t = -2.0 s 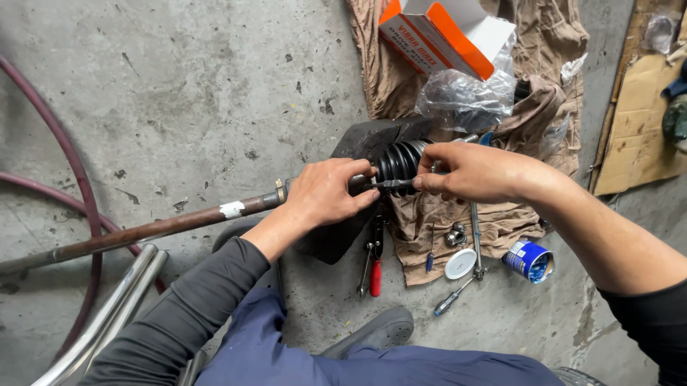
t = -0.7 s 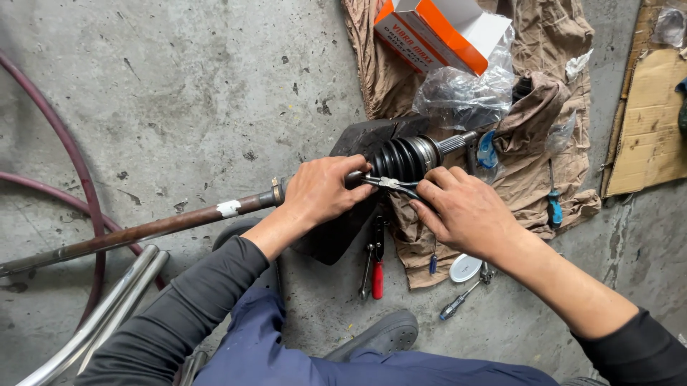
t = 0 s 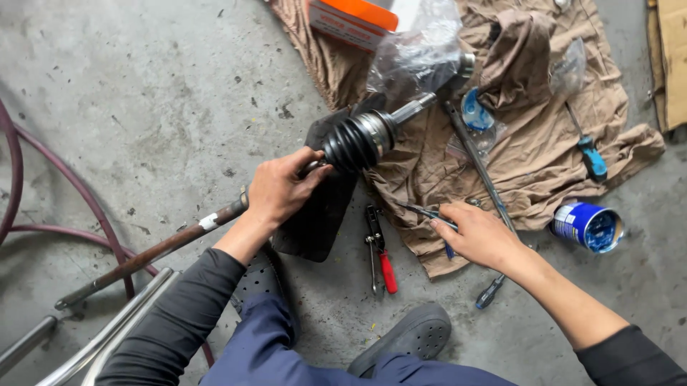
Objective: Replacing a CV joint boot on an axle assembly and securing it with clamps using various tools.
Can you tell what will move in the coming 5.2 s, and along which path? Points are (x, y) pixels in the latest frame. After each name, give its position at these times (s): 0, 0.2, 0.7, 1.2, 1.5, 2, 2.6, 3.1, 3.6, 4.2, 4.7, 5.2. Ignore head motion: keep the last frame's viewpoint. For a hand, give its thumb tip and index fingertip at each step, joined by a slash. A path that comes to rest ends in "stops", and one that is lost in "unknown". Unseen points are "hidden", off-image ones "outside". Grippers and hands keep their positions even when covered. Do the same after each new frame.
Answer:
axle assembly with black CV boot: (343, 148) (348, 147) (344, 149) (352, 150) (351, 146) (345, 143) (352, 145) (353, 144) (358, 144) (352, 143) (357, 140) (359, 142)
dark-handled pliers: (429, 214) (441, 215) (439, 233) (434, 224) stops
small thin blue-handled screwdriver: (449, 249) (450, 249) (452, 251) (455, 253) (428, 245) (342, 172) (337, 192) (334, 191) (338, 190) (341, 177) (340, 164) (348, 168)
left hand: (331, 171)/(319, 157) (331, 168)/(320, 156) (326, 164)/(316, 162) (334, 173)/(324, 155) (323, 168)/(324, 149) (316, 157)/(316, 145) (320, 167)/(321, 149) (322, 164)/(325, 147) (323, 167)/(327, 149) (323, 160)/(323, 143) (326, 146)/(329, 143) (329, 154)/(331, 144)
right hand: (435, 225)/(443, 218) (436, 226)/(444, 225) (430, 262)/(444, 245) (455, 255)/(463, 247) (446, 259)/(441, 254) (357, 192)/(351, 170) (348, 201)/(331, 194) (344, 197)/(328, 189) (351, 198)/(335, 187) (350, 206)/(351, 176) (354, 196)/(346, 168) (358, 211)/(350, 172)

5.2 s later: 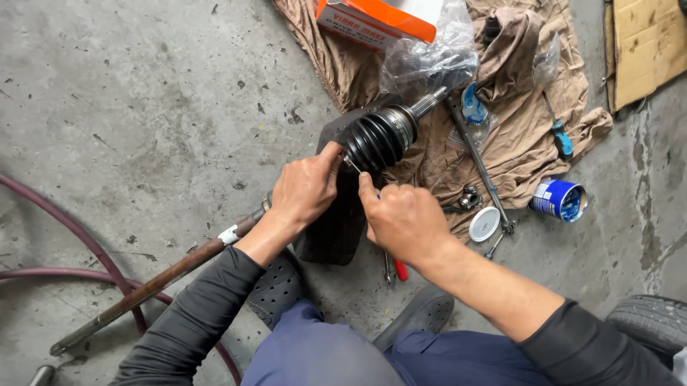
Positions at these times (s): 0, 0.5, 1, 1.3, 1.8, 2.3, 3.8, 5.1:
axle assembly with black CV boot: (368, 144) (368, 147) (368, 144) (366, 142) (369, 144) (370, 142) (368, 141) (351, 139)
left hand: (339, 158)/(339, 147) (338, 157)/(336, 147) (338, 159)/(336, 148) (337, 160)/(336, 148) (338, 159)/(337, 148) (339, 157)/(337, 147) (337, 160)/(337, 147) (328, 153)/(322, 142)
right hand: (377, 213)/(364, 175) (385, 209)/(366, 176) (373, 203)/(359, 169) (372, 202)/(357, 177) (373, 208)/(366, 174) (376, 206)/(367, 172) (362, 203)/(359, 169) (364, 199)/(358, 173)

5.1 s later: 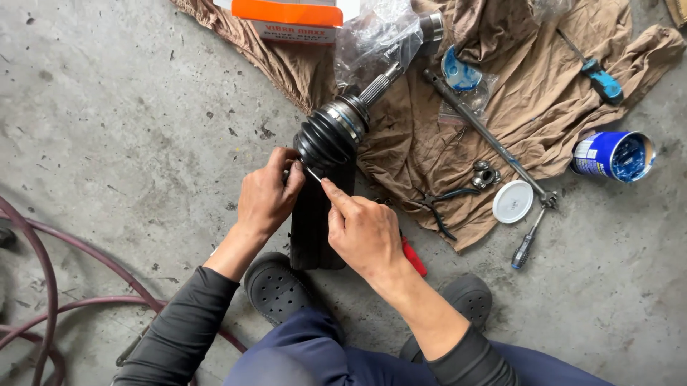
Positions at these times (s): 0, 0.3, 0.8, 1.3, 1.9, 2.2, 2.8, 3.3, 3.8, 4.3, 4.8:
left hand: (299, 164)/(294, 154) (290, 162)/(295, 153) (303, 162)/(295, 156) (299, 158)/(293, 154) (298, 158)/(293, 154) (298, 158)/(292, 154) (299, 159)/(294, 158) (297, 159)/(294, 158) (297, 159)/(294, 158) (294, 158)/(294, 155) (288, 154)/(291, 158)
right hand: (336, 205)/(325, 180) (337, 204)/(327, 177) (332, 208)/(323, 181) (328, 206)/(322, 176) (324, 206)/(320, 173) stops

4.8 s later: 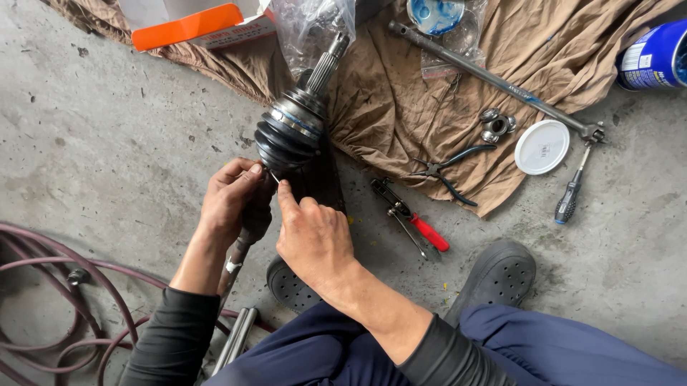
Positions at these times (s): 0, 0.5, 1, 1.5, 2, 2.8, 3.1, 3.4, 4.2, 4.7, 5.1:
axle assembly with black CV boot: (284, 145) (292, 147) (291, 144) (292, 143) (291, 144) (293, 145) (293, 150) (294, 156) (293, 155) stops
left hand: (255, 167)/(260, 170) (267, 171)/(269, 170) (267, 169)/(269, 167) (267, 170)/(270, 169) (269, 171)/(269, 168) (272, 172)/(269, 173) (268, 177)/(267, 179) (272, 180)/(267, 184) stops
right hand: (289, 217)/(284, 181) (292, 217)/(289, 185) (287, 210)/(283, 181) (284, 211)/(280, 181) (291, 212)/(286, 183) (296, 210)/(288, 183) (298, 211)/(289, 184) (300, 215)/(290, 196) (298, 221)/(290, 192) (304, 216)/(294, 189) (298, 213)/(290, 190)

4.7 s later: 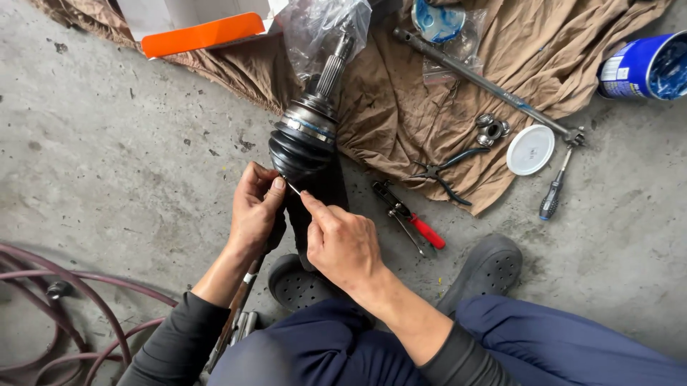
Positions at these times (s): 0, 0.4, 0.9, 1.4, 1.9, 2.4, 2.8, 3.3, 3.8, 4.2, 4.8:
small thin blue-handled screwdriver: (297, 192) (293, 191) (297, 194) (293, 192) (294, 195) (301, 200) (296, 200) (353, 194) (404, 197) (404, 197) hidden
long steel breaker bar: (486, 85) (486, 85) (486, 85) (486, 85) (486, 85) (486, 85) (486, 85) (486, 85) (457, 81) (475, 69) (267, 198)
right hand: (314, 218)/(304, 192) (308, 216)/(299, 192) (313, 220)/(304, 194) (309, 220)/(298, 193) (307, 221)/(300, 194) (318, 227)/(307, 202) (313, 225)/(302, 201) (372, 207)/(368, 197) (495, 107)/(500, 97) (508, 88)/(510, 69) (345, 205)/(359, 208)

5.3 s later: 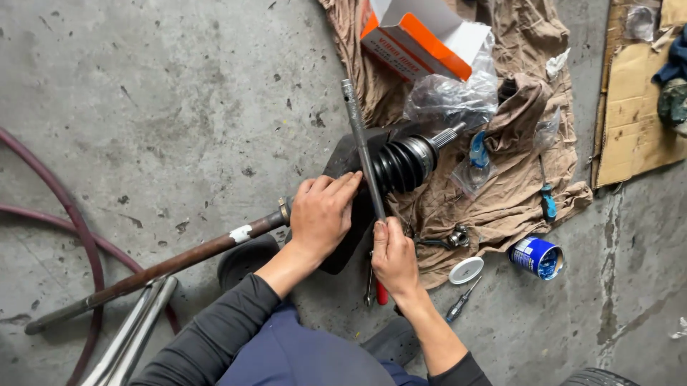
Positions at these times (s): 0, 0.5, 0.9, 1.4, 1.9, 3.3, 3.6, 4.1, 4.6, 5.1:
long steel breaker bar: (371, 182) (376, 184) (376, 178) (393, 194) (378, 194) (385, 186) (387, 188) (393, 199) (391, 187) (390, 187)
left hand: (350, 199)/(358, 172) (350, 195)/(356, 172) (352, 193)/(356, 174) (363, 188)/(360, 176) (368, 185)/(358, 174) (359, 186)/(358, 173) stops
right hand: (379, 223)/(381, 234) (383, 225)/(384, 235) (387, 223)/(387, 236) (400, 238)/(396, 248) (389, 235)/(387, 246) (390, 221)/(390, 229) (392, 221)/(391, 228) (397, 233)/(396, 240) (405, 225)/(407, 242) (401, 226)/(407, 245)

